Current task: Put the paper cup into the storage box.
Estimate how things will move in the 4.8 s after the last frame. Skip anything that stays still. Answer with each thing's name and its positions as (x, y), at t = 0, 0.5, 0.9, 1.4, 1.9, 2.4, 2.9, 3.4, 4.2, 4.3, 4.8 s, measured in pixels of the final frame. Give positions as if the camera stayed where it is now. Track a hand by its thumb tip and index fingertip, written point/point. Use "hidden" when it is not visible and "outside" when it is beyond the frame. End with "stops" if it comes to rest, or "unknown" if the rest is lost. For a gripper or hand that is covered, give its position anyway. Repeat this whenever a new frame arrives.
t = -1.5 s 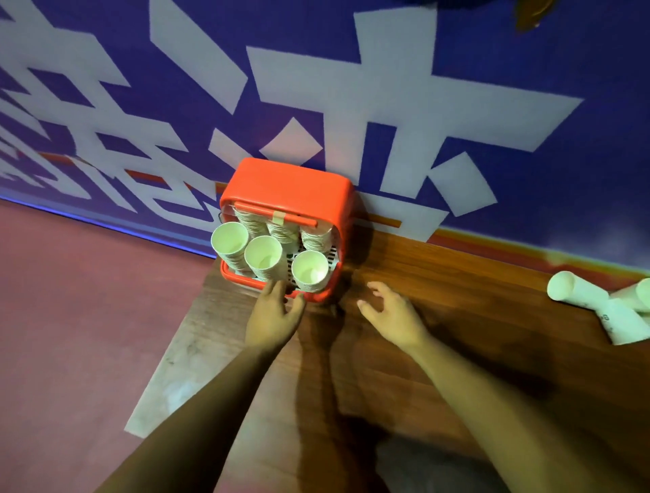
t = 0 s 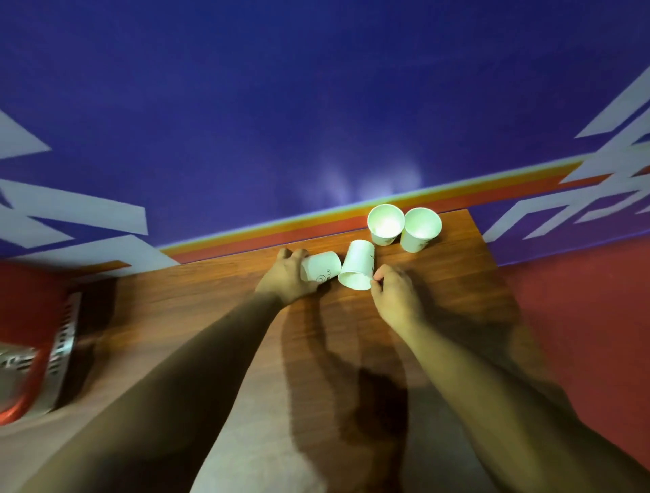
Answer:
white paper cup: (320, 267) (252, 303) (151, 346) outside outside outside hidden hidden hidden hidden hidden
white paper cup: (357, 264) (328, 278) (253, 304) (5, 377) outside outside outside outside stops
left hand: (322, 286)/(309, 255) (257, 315)/(237, 290) (180, 341)/(149, 316) outside outside outside outside outside (348, 245)/(330, 208) (376, 241)/(354, 199) (388, 251)/(372, 215)
right hand: (375, 279)/(377, 280) (348, 281)/(319, 254) (242, 330)/(257, 280) outside/(14, 326) outside outside outside (10, 415)/(54, 361) (417, 252)/(446, 224) (418, 245)/(447, 214) (407, 255)/(424, 219)

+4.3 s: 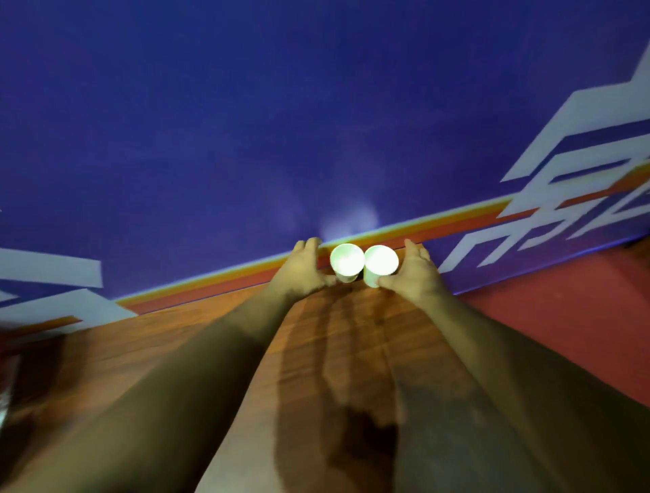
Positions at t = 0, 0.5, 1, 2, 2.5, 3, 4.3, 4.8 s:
white paper cup: (346, 262) (344, 273) (177, 324) outside outside hidden hidden hidden
white paper cup: (380, 264) (377, 274) (239, 307) outside outside outside outside outside
left hand: (340, 280)/(318, 241) (353, 288)/(336, 254) (194, 349)/(157, 297) outside outside outside outside outside
right hand: (379, 281)/(403, 250) (371, 290)/(384, 256) (228, 333)/(243, 274) outside outside outside outside outside

